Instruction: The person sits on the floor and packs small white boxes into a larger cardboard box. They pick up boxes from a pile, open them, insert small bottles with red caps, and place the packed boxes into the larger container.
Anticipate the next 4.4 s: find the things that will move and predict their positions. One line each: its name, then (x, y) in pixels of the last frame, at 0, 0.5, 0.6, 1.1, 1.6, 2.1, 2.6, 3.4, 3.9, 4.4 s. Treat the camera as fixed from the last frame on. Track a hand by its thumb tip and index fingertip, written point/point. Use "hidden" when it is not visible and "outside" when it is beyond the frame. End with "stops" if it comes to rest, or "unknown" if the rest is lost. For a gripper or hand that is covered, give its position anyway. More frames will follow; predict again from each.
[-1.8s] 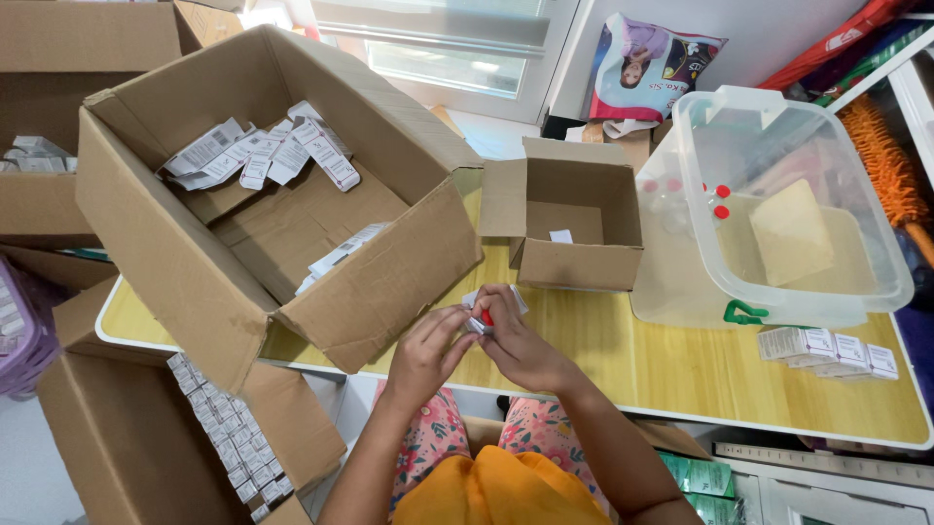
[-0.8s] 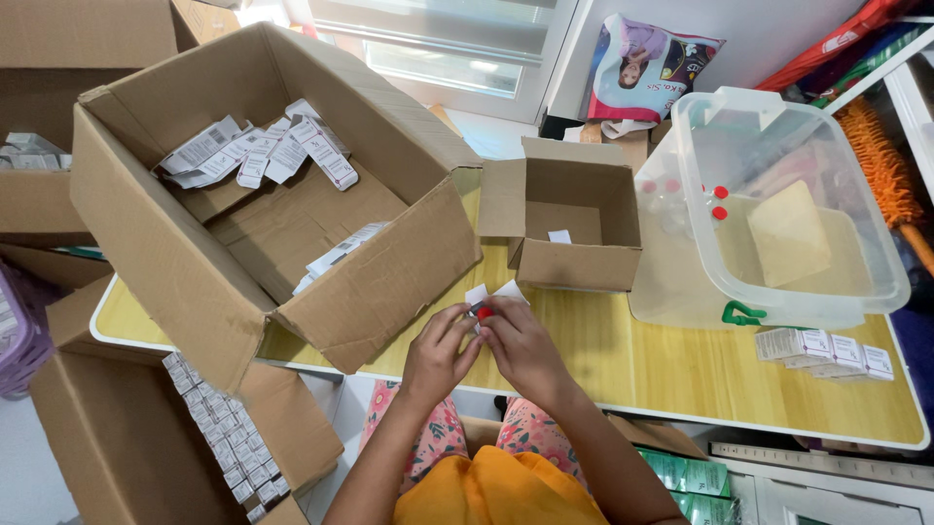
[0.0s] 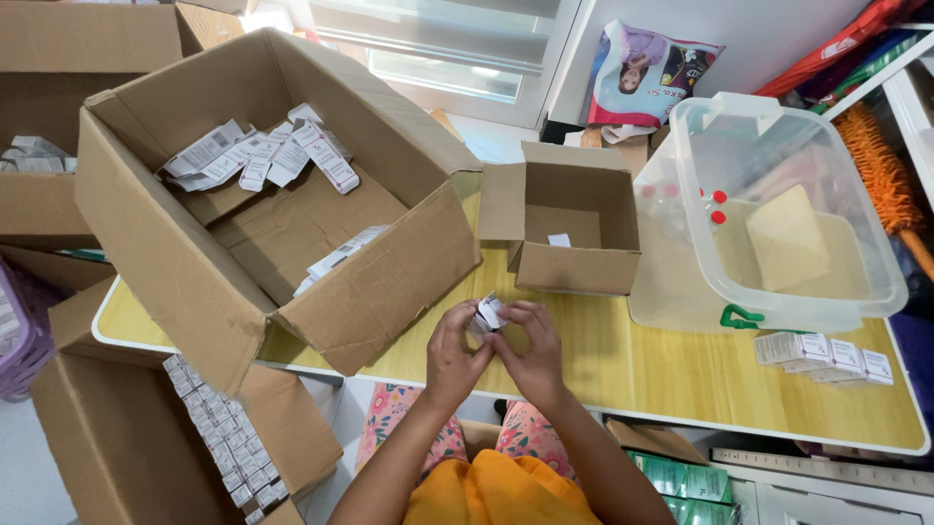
small white printed box: (486, 316) (486, 316) (485, 317) (483, 319) (484, 320) (484, 320) (485, 320) (485, 314) (533, 323) (873, 417)
left hand: (493, 334)/(474, 307) (492, 329)/(482, 311) (494, 330)/(481, 310) (501, 333)/(485, 298) (496, 333)/(483, 297) (496, 333)/(483, 298) (496, 333)/(485, 300) (496, 333)/(480, 296) (519, 353)/(511, 322) (589, 375)/(593, 350)
right hand: (493, 332)/(503, 313) (497, 325)/(501, 307) (495, 326)/(497, 310) (491, 336)/(490, 321) (494, 331)/(492, 318) (494, 336)/(491, 323) (492, 334)/(493, 324) (487, 331)/(494, 321) (529, 341)/(551, 324) (856, 414)/(894, 420)

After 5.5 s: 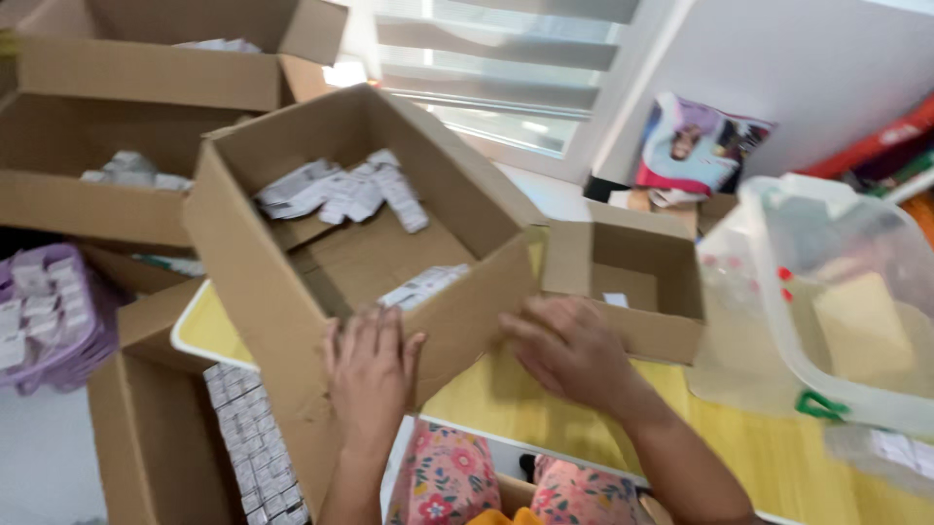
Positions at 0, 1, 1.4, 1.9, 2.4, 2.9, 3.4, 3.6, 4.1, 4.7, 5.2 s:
small white printed box: hidden (525, 286) (571, 364) (558, 368) (547, 358) (533, 381) (555, 337) (537, 340) (551, 374) (556, 376) (549, 393)
left hand: (427, 339)/(407, 316) (493, 364)/(477, 319) (575, 391)/(561, 336) (574, 379)/(554, 333) (561, 381)/(546, 332) (520, 342)/(521, 306) (536, 385)/(517, 313) (551, 368)/(521, 320) (557, 383)/(545, 346) (562, 390)/(555, 365) (556, 383)/(536, 344)
right hand: (520, 346)/(514, 321) (553, 316)/(548, 236) (601, 353)/(578, 329) (575, 363)/(570, 354) (559, 342)/(557, 335) (552, 383)/(545, 350) (555, 366)/(568, 334) (562, 361)/(561, 338) (567, 366)/(560, 352) (588, 346)/(583, 325) (570, 372)/(564, 367)

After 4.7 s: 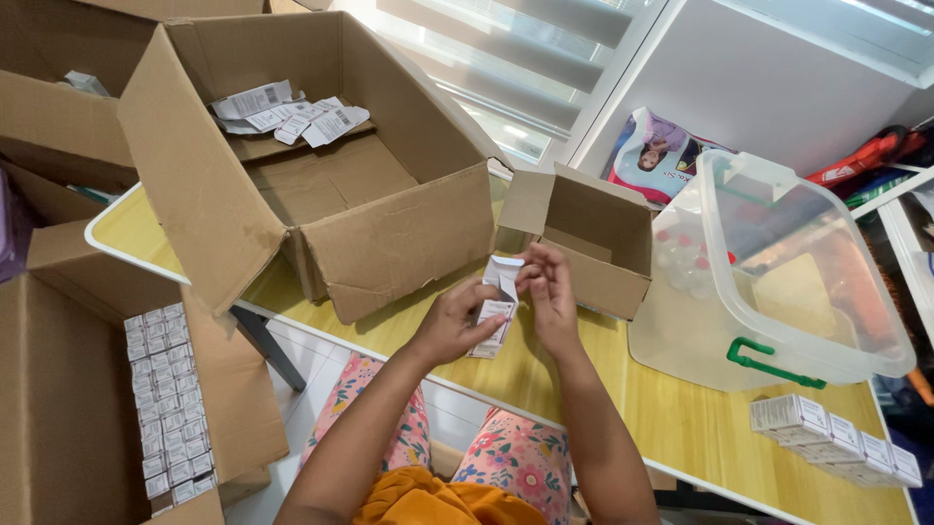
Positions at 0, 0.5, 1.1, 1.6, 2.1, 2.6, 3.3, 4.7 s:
small white printed box: (496, 308) (487, 323) (500, 300) (523, 320) (525, 320) (509, 307) (548, 328) (485, 310)
folded white paper leaflet: hidden hidden hidden hidden (565, 213) (578, 322) (581, 335) hidden
left hand: (501, 321)/(496, 297) (496, 317)/(480, 278) (492, 310)/(478, 290) (502, 338)/(513, 305) (511, 336)/(510, 308) (493, 322)/(498, 281) (533, 353)/(536, 300) (496, 333)/(489, 297)
right hand: (529, 278)/(526, 260) (510, 299)/(503, 293) (596, 215)/(598, 209) (569, 267)/(562, 262) (582, 221)/(585, 214) (577, 301)/(568, 288) (713, 266)/(696, 248) (538, 348)/(532, 335)

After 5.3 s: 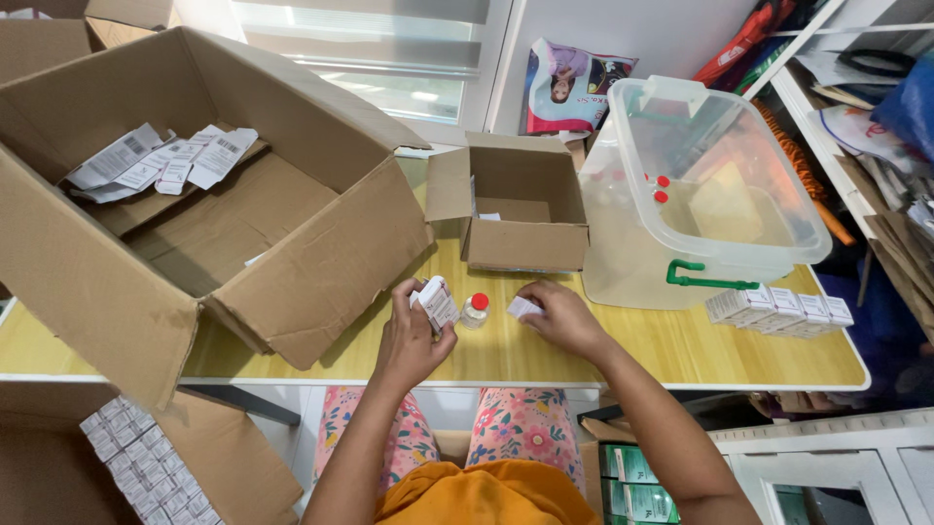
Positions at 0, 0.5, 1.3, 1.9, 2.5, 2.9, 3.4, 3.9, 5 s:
small white printed box: (435, 303) (447, 306) (468, 305) (473, 309) (451, 301) (456, 302) (458, 305) (464, 316) (469, 322)
small red-capped bottle: (476, 309) (476, 309) (519, 297) (487, 285) (451, 303) (454, 304) hidden hidden hidden
folded white paper leaflet: (524, 308) (495, 280) (500, 292) (481, 285) hidden hidden hidden hidden hidden
left hand: (448, 322)/(425, 293) (452, 326)/(443, 292) (459, 336)/(476, 326) (462, 333)/(473, 327) (458, 322)/(458, 308) (457, 322)/(452, 308) (462, 327)/(447, 288) (458, 332)/(455, 318) (462, 336)/(453, 311)
right hand: (523, 315)/(520, 291) (496, 288)/(500, 278) (521, 301)/(514, 267) (482, 297)/(493, 266) (459, 308)/(452, 285) (484, 299)/(474, 289) (479, 303)/(480, 287) (479, 307)/(477, 297) (472, 318)/(475, 305)

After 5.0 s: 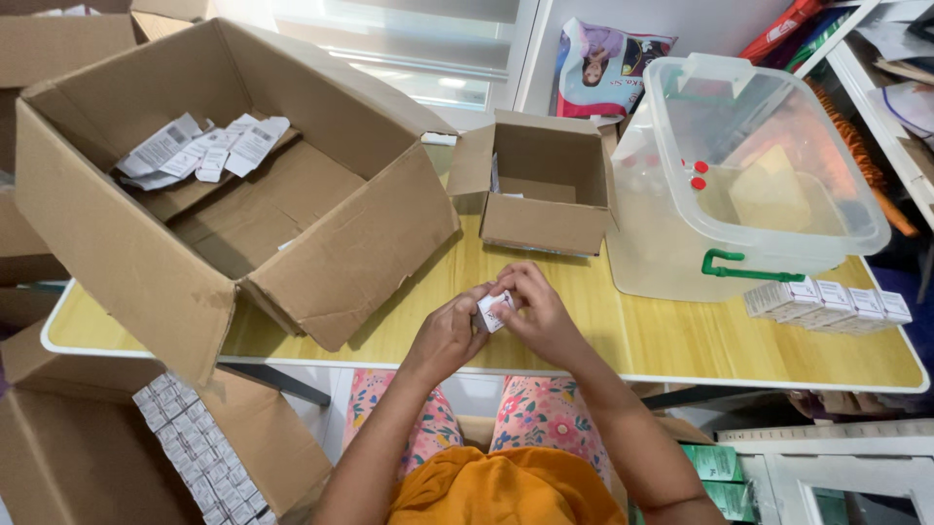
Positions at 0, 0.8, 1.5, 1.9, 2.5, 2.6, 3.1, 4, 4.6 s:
small white printed box: (493, 311) (494, 307) (490, 305) (485, 307) (484, 308) (482, 308) (644, 331) (779, 316) (779, 316)
large open cardboard box: (238, 194) (238, 194) (238, 194) (238, 194) (238, 194) (238, 194) (238, 194) (238, 194) (213, 191)
left hand: (486, 325)/(477, 300) (490, 322)/(478, 293) (493, 330)/(484, 284) (490, 329)/(480, 290) (487, 327)/(480, 283) (484, 326)/(478, 281) (495, 337)/(470, 266) (390, 283)/(376, 251) (318, 296)/(297, 276)
right hand: (497, 307)/(499, 294) (490, 317)/(494, 296) (494, 322)/(485, 304) (494, 324)/(489, 308) (482, 331)/(482, 309) (477, 329)/(474, 306) (627, 339)/(643, 319) (485, 278)/(494, 259) (319, 219)/(311, 202)

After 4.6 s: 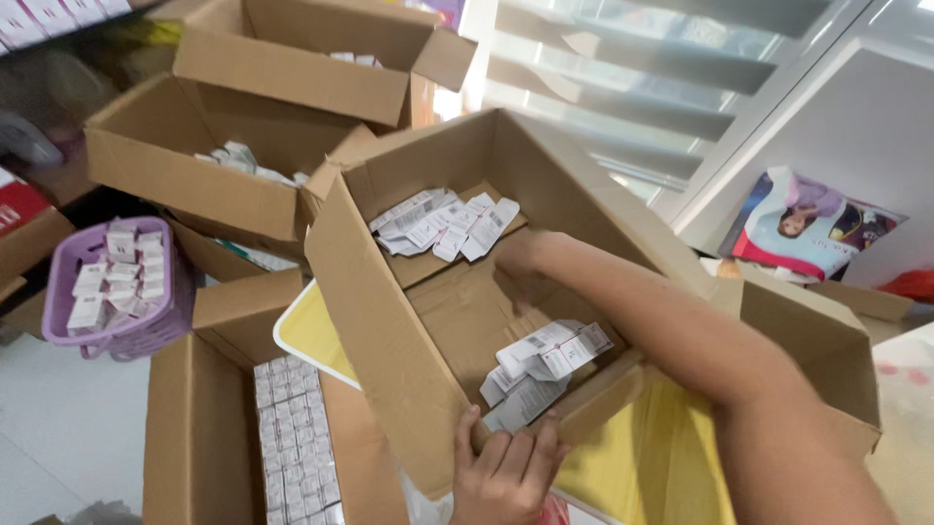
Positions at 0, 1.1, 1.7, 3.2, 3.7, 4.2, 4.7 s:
small white printed box: hidden (782, 456) (745, 476) (781, 523) (768, 520) (722, 477) (725, 480)
left hand: (560, 442)/(547, 414) outside/(761, 442) (741, 519)/(737, 447) outside outside/(760, 511) (713, 488)/(692, 438) (714, 492)/(698, 437)
right hand: (527, 314)/(517, 287) (825, 462)/(814, 434) (806, 507)/(801, 452) (794, 521)/(803, 517) outside/(845, 521) outside outside

